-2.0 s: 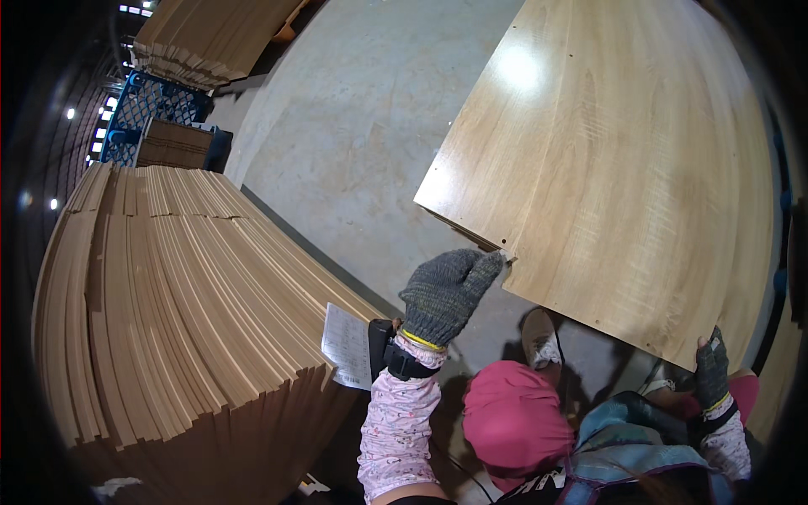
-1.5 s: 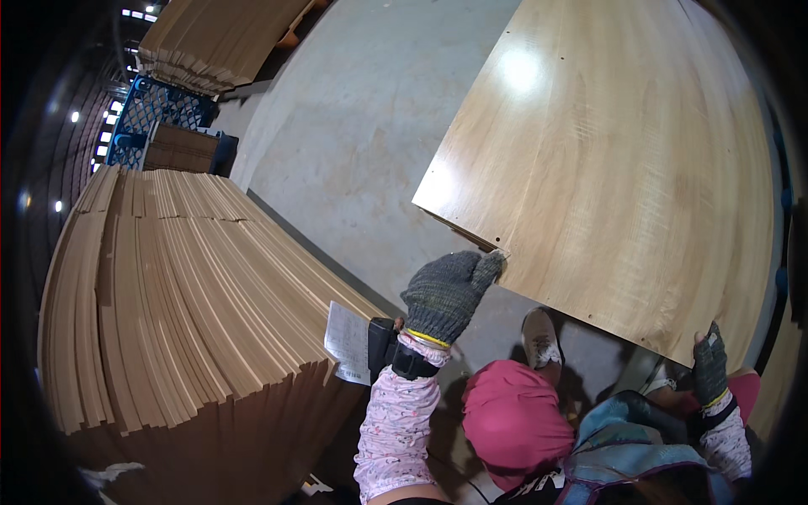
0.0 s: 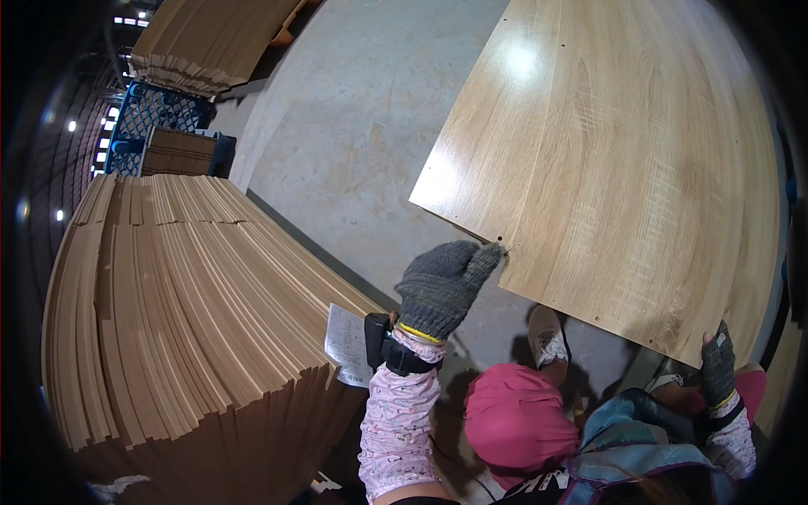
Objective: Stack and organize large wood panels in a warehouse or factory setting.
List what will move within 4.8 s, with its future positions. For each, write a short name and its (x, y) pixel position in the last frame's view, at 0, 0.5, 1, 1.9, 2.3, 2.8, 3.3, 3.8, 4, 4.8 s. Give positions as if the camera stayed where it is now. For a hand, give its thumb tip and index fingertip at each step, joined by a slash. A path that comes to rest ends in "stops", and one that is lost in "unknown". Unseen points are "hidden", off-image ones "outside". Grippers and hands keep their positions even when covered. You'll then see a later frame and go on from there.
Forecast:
long light wood-grain panel: (641, 145) (641, 149) (639, 150) (637, 150) (644, 108) (653, 82) (651, 70) (664, 44) (693, 77) (754, 176)
left hand: (492, 256)/(479, 255) (491, 272)/(470, 273) (497, 269)/(473, 272) (497, 268)/(474, 271) (493, 274)/(476, 273) (480, 273)/(475, 277) (485, 250)/(478, 262) (537, 279)/(513, 274) (628, 330)/(605, 320) (728, 398)/(740, 367)
right hand: (710, 336)/(713, 317) (710, 336)/(711, 316) (708, 335)/(708, 315) (703, 341)/(708, 321) (693, 338)/(698, 326) (675, 336)/(678, 331) (680, 319)/(677, 308) (688, 313)/(677, 308) (695, 322)/(686, 318) (701, 345)/(686, 353)

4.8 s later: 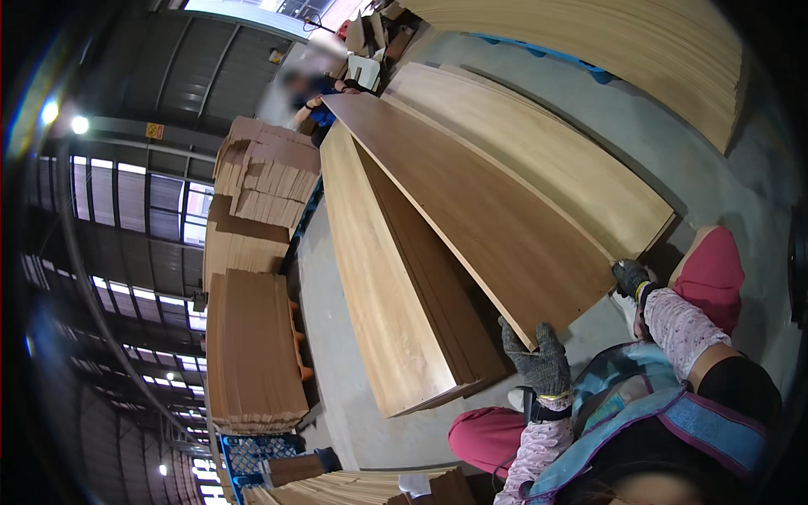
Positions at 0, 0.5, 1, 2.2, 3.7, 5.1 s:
long light wood-grain panel: (465, 202) (486, 180) (535, 160) (545, 175) (535, 169) (500, 146)
left hand: (542, 327)/(506, 322) (583, 275)/(542, 263) (568, 316)/(559, 309) (566, 331)/(566, 327) (586, 288)/(568, 291) (406, 450)/(407, 447)
right hand: (609, 265)/(614, 282) (594, 280)/(591, 258) (647, 206)/(645, 206) (696, 171)/(680, 150) (668, 207)/(669, 194) (500, 364)/(495, 354)

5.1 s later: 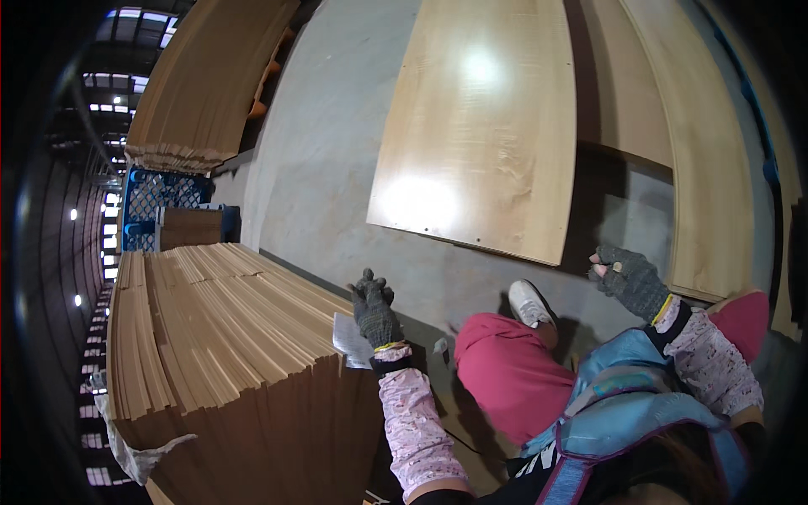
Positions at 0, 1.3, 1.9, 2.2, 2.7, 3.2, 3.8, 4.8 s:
long light wood-grain panel: (480, 101) (591, 76) (605, 67) (585, 47) (580, 47) (586, 76) (583, 75) (596, 88)
left hand: (370, 280)/(369, 272) (467, 249)/(469, 234) (503, 250)/(487, 240) (509, 246)/(485, 241) (511, 241)/(482, 237) (471, 232)/(465, 238) (460, 241)/(455, 244) (463, 245)/(456, 250)
right hand: (601, 272)/(599, 255) (693, 274)/(696, 251) (686, 249)/(683, 251) (680, 244)/(677, 239) (678, 247)/(681, 236) (747, 232)/(739, 226) (720, 244)/(717, 245) (689, 256)/(692, 232)

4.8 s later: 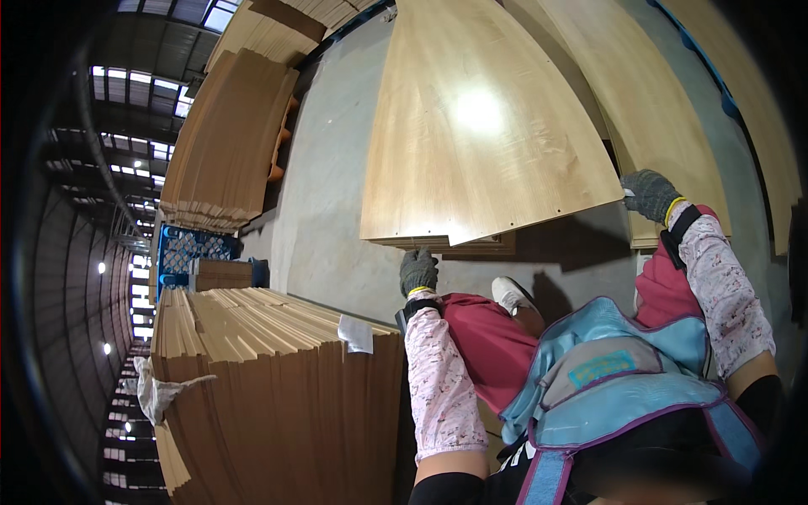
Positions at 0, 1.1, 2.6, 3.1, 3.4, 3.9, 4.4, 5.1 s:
long light wood-grain panel: (492, 101) (518, 97) (511, 77) (495, 70) (487, 75) (492, 74) (509, 64) (517, 39)
left hand: (427, 246)/(426, 253) (587, 225)/(587, 208) (481, 226)/(479, 217) (462, 233)/(450, 239) (466, 233)/(451, 235) (469, 234)/(451, 235) (470, 234)/(454, 228) (476, 232)/(458, 232)
right hand: (627, 204)/(625, 183) (626, 199)/(623, 189) (610, 188)/(612, 184) (616, 187)/(621, 180) (617, 189)/(622, 180) (617, 189)/(622, 180) (616, 189)/(621, 181) (597, 209)/(597, 199)

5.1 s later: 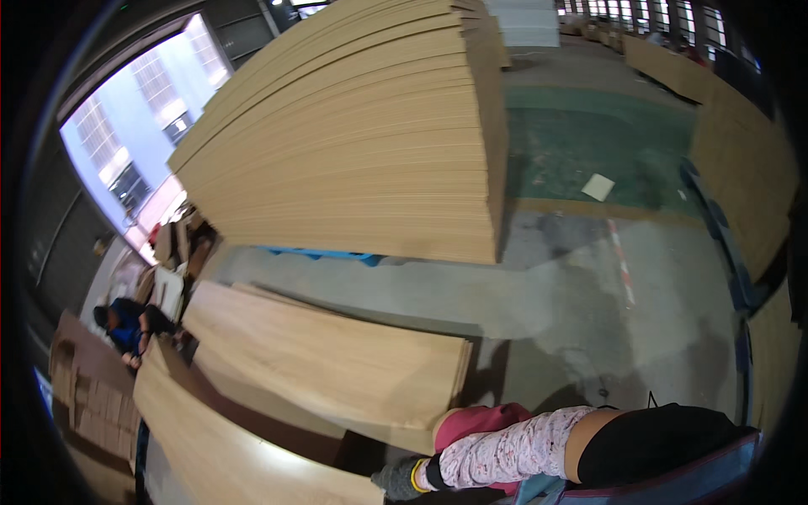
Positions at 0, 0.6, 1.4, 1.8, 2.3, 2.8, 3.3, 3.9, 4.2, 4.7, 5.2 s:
long light wood-grain panel: (227, 457) (192, 389) (220, 437) (241, 494) outside (265, 481) (298, 448) (331, 435) (360, 384) (342, 403) (335, 405)
left hand: outside outside outside outside outside outside outside (452, 457)/(411, 449) outside outside outside/(471, 504)
right hand: (390, 493)/(383, 484) (402, 501)/(403, 499) (399, 500)/(392, 495) (365, 488)/(360, 478) (387, 463)/(393, 456) (422, 418)/(432, 414) (451, 444)/(454, 439) (450, 432)/(446, 416) (463, 364)/(466, 370) (469, 393)/(472, 393) (464, 442)/(469, 425)

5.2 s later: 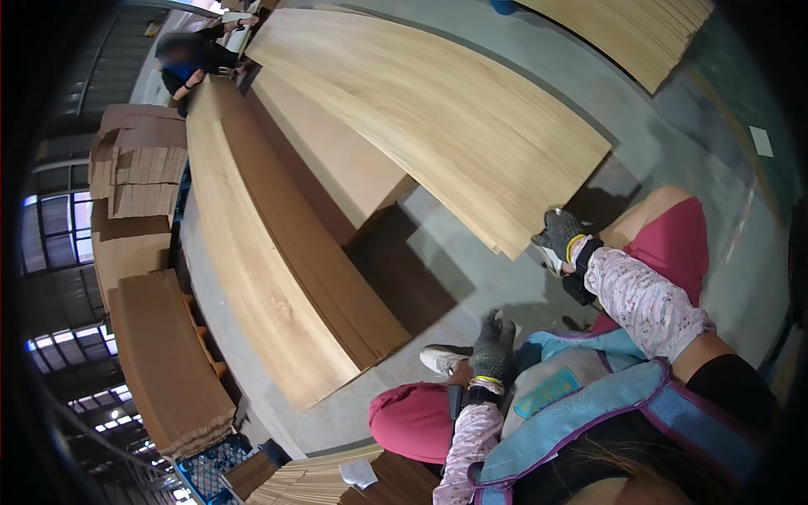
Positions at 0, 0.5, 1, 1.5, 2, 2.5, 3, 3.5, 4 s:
long light wood-grain panel: (436, 114) (432, 124) (412, 160) (408, 163) (373, 178) (361, 218) (289, 251) stops
long light wood-grain panel: (246, 246) (246, 246) (246, 246) (246, 246) (246, 246) (246, 246) (246, 246) (244, 337) (242, 322)
left hand: (515, 335)/(505, 316) (516, 340)/(507, 322) (511, 330)/(499, 319) (510, 338)/(497, 324) (512, 334)/(500, 323) (490, 350)/(472, 333) (335, 424)/(330, 415) (309, 402)/(302, 401) (321, 392)/(319, 392)
right hand: (534, 240)/(548, 224) (525, 234)/(541, 222) (519, 245)/(517, 233) (501, 255)/(498, 250) (500, 254)/(500, 245) (514, 248)/(509, 239) (470, 256)/(468, 247) (380, 335)/(382, 331) (393, 316)/(403, 316)

